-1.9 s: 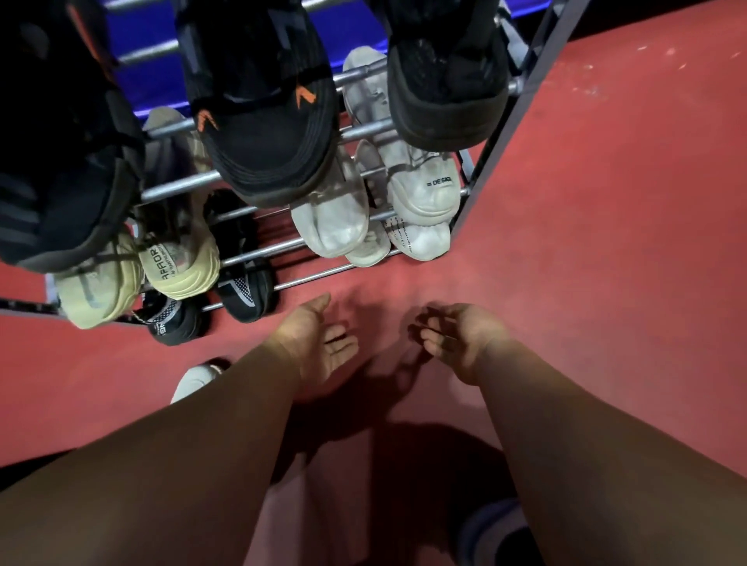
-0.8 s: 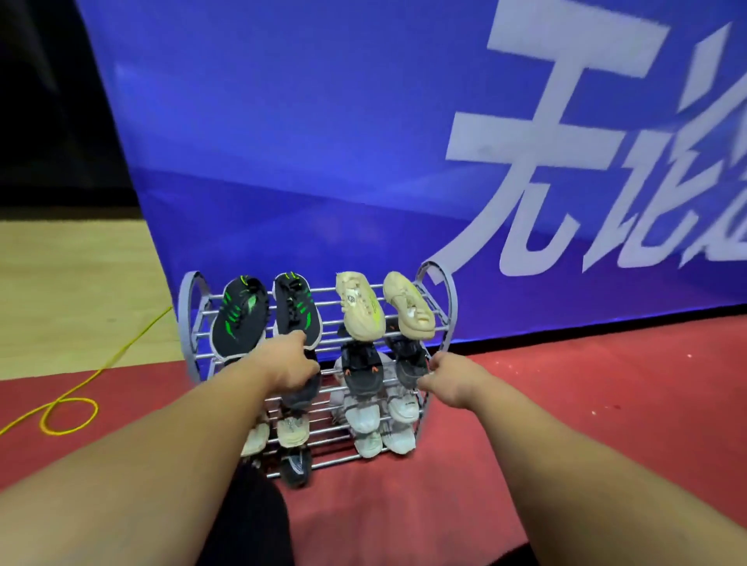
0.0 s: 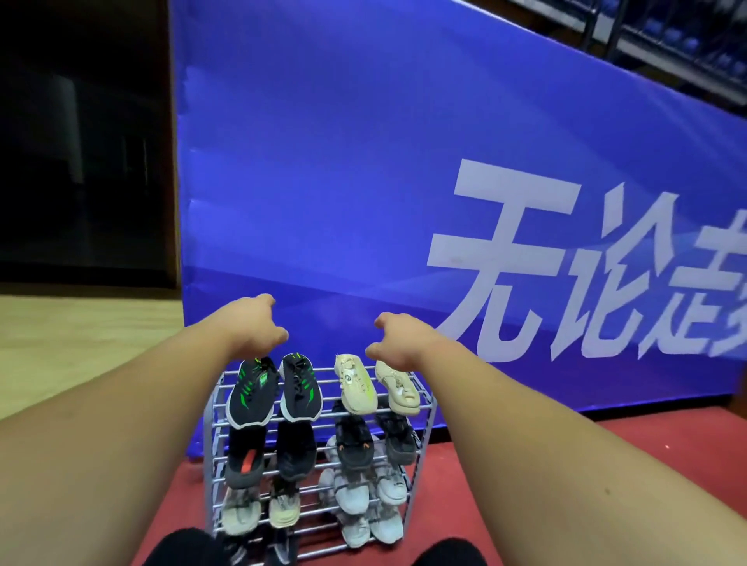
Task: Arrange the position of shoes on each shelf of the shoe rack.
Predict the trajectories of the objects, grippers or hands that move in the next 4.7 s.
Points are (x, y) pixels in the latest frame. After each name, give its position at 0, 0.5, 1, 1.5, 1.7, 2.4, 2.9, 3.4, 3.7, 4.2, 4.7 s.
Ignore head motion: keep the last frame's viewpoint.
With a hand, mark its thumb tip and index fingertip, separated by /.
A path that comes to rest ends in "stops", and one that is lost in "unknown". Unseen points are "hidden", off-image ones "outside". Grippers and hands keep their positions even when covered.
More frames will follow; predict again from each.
black sneaker with green stripes: (253, 391) (253, 391) (253, 391) (257, 387) (257, 386) (267, 383) (297, 379) (321, 390) (287, 380) (247, 375) (248, 377)
left hand: (282, 328)/(268, 298) (249, 331)/(236, 303) (242, 395)/(240, 382) (247, 389)/(247, 379) (247, 389)/(245, 378) (254, 380)/(246, 376) (258, 374)/(237, 369) (281, 391)/(278, 397) (276, 401)/(282, 406) (259, 388)/(254, 387) (260, 402)/(252, 398)
right hand: (373, 346)/(379, 325) (337, 338)/(343, 319) (276, 403)/(278, 406) (261, 405)/(258, 435) (253, 405)/(248, 424) (273, 400)/(266, 401) (330, 372)/(328, 371) (367, 366)/(355, 366) (307, 362)/(307, 359) (249, 402)/(254, 392) (256, 413)/(257, 399)

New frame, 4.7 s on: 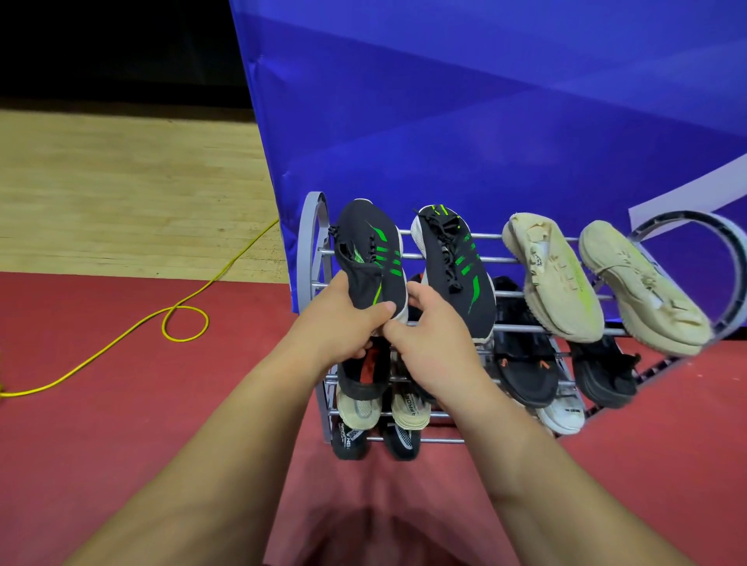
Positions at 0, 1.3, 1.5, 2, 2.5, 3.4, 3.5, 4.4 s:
black sneaker with green stripes: (371, 257) (434, 266) (451, 266) (449, 292) (449, 292) (436, 261) stops
black sneaker with green stripes: (455, 268) (542, 230) (543, 223) (479, 223) (498, 284) (368, 256) stops
left hand: (393, 301)/(377, 288) (452, 306)/(430, 290) (465, 306)/(444, 291) (352, 198)/(374, 227) (423, 282)/(418, 283) (358, 266)/(369, 266) (357, 270)/(366, 270) (408, 325)/(371, 284)
right hand: (387, 322)/(386, 292) (526, 262)/(502, 269) (526, 261)/(501, 267) (531, 304)/(497, 294) (581, 248)/(564, 246) (421, 321)/(434, 291) (422, 317)/(433, 297) (424, 324)/(448, 284)

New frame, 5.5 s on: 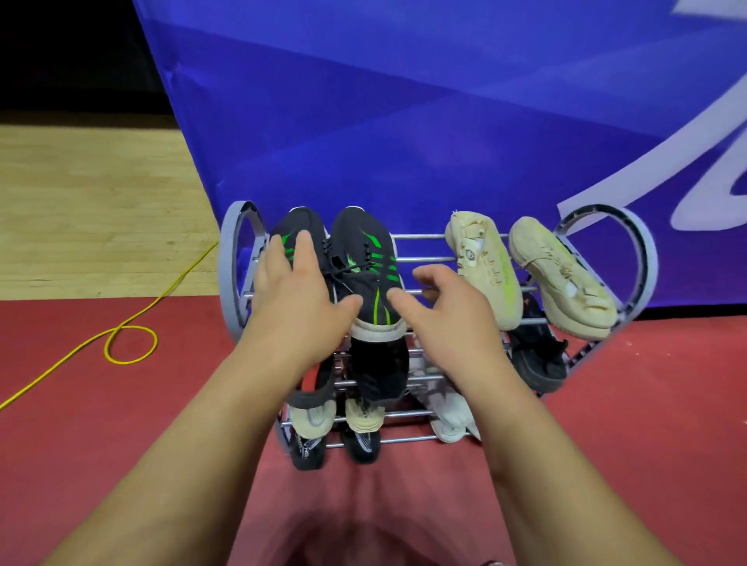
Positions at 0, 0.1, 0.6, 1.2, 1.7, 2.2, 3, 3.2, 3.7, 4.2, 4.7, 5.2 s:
beige sneaker with round logo: (484, 264) (484, 264) (484, 264) (478, 249) (473, 272) (480, 261) (488, 263) (487, 266) (487, 268) (491, 266) (510, 271) (509, 274)
left hand: (359, 295)/(302, 231) (392, 266)/(367, 220) (517, 316)/(499, 352) (448, 268)/(458, 279) (383, 248)/(408, 251) (419, 230)/(423, 231) (523, 312)/(509, 285) (520, 317)/(497, 287) (522, 320)/(487, 286) (537, 314)/(494, 280) (560, 322)/(506, 282) (562, 323)/(499, 285)
right hand: (392, 292)/(408, 277) (458, 268)/(461, 286) (625, 309)/(633, 335) (588, 288)/(580, 317) (636, 263)/(549, 259) (565, 283)/(536, 286) (504, 293)/(485, 295) (503, 298)/(485, 320) (578, 297)/(533, 339) (593, 311)/(603, 296) (583, 307)/(590, 292) (592, 306)/(586, 289)

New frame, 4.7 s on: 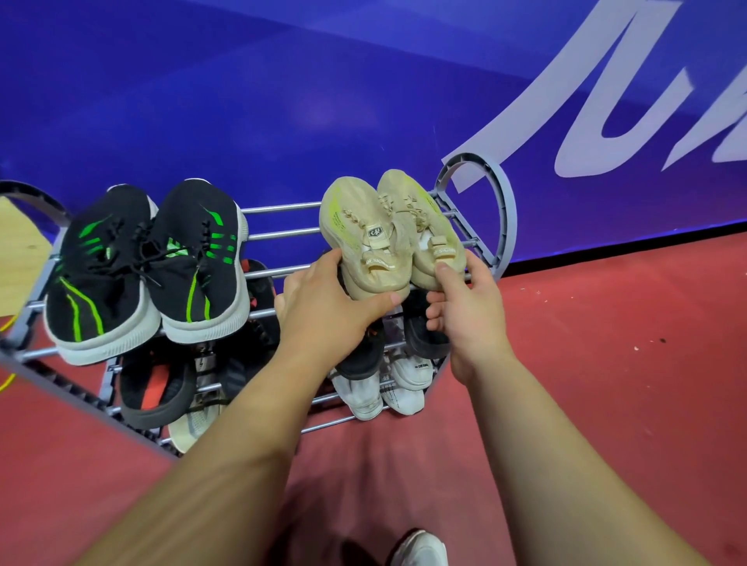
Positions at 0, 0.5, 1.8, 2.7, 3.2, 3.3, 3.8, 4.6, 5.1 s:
black sneaker with red heel stripe: (158, 385) (158, 385) (158, 385) (158, 385) (137, 389) (144, 387) (148, 382) (160, 389) (201, 378)
black sneaker with red heel stripe: (247, 356) (247, 356) (247, 356) (247, 356) (247, 356) (247, 356) (247, 356) (240, 360) (254, 327)
left hand: (406, 287)/(357, 248) (411, 287)/(352, 252) (375, 352)/(346, 302) (145, 430)/(131, 431) (127, 405)/(120, 411) (114, 415)/(113, 413) (122, 399)/(130, 410) (153, 416)/(163, 416) (198, 402)/(205, 400)
right hand: (440, 266)/(444, 249) (452, 264)/(448, 245) (486, 308)/(474, 324) (253, 368)/(248, 379) (175, 390)/(185, 405) (158, 395)/(173, 417) (153, 394)/(147, 410) (246, 372)/(235, 400) (254, 331)/(241, 352)

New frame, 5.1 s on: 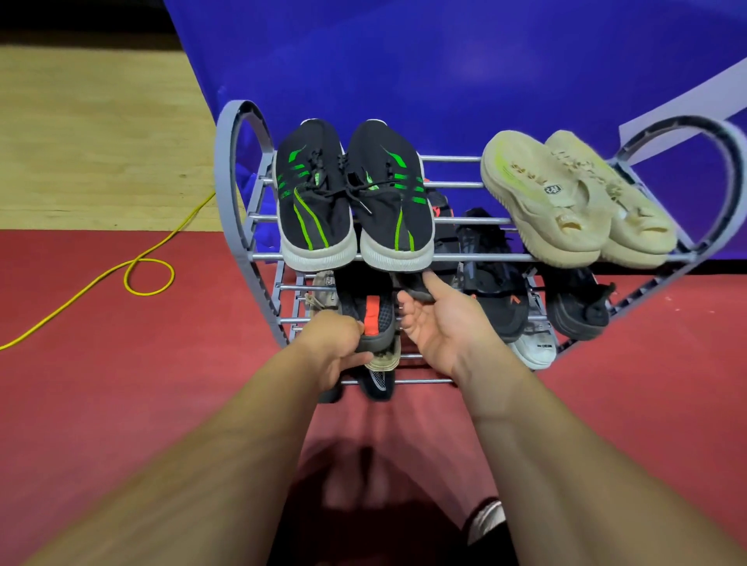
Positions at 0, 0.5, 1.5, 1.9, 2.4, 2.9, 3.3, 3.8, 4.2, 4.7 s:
black sneaker with red heel stripe: (368, 308) (389, 311) (383, 282) (383, 282) (378, 314) (383, 307) (376, 303) (388, 300) stops
black sneaker with red heel stripe: (425, 271) (435, 258) (363, 332) (314, 344) (306, 324) (307, 304) (318, 302) (331, 300) stops
left hand: (359, 329)/(369, 328) (374, 307)/(371, 315) (280, 319)/(284, 331) (263, 406)/(268, 431) (309, 362)/(325, 370) (317, 332)/(330, 338) (320, 322)/(330, 325) (336, 320)/(345, 325) (337, 313)/(343, 327) (334, 309)/(342, 328)
right hand: (419, 275)/(402, 292) (429, 269)/(411, 281) (439, 341)/(440, 348) (401, 286)/(397, 284) (397, 300)/(400, 321) (386, 324)/(408, 321) (385, 317)/(401, 294) (400, 312)/(416, 288) stops

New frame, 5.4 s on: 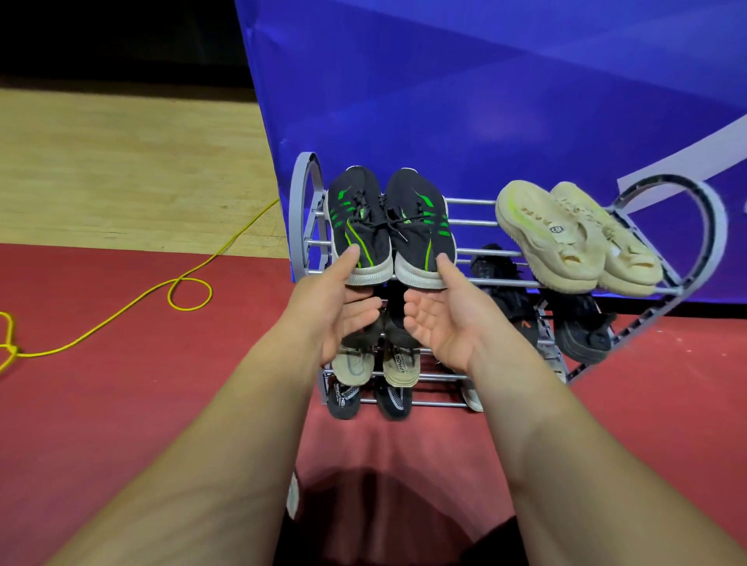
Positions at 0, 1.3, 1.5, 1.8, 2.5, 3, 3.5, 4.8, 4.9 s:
black sneaker with orange marks: (507, 294) (507, 294) (507, 294) (507, 294) (518, 318) (504, 318) (508, 317) (553, 360) (541, 350)
left hand: (363, 250)/(365, 275) (375, 263)/(368, 288) (425, 327)/(420, 340) (495, 374)/(489, 381) (537, 337)/(529, 339) (512, 341)/(516, 347) (511, 349)/(518, 345) (509, 316)/(511, 321) (513, 317)/(521, 319)
right hand: (432, 255)/(404, 294) (439, 271)/(407, 310) (481, 317)/(470, 338) (606, 359)/(602, 364) (601, 358)/(596, 348) (585, 336)/(574, 337) (576, 338)/(568, 337) (605, 371)/(596, 381) (592, 371)/(580, 375)

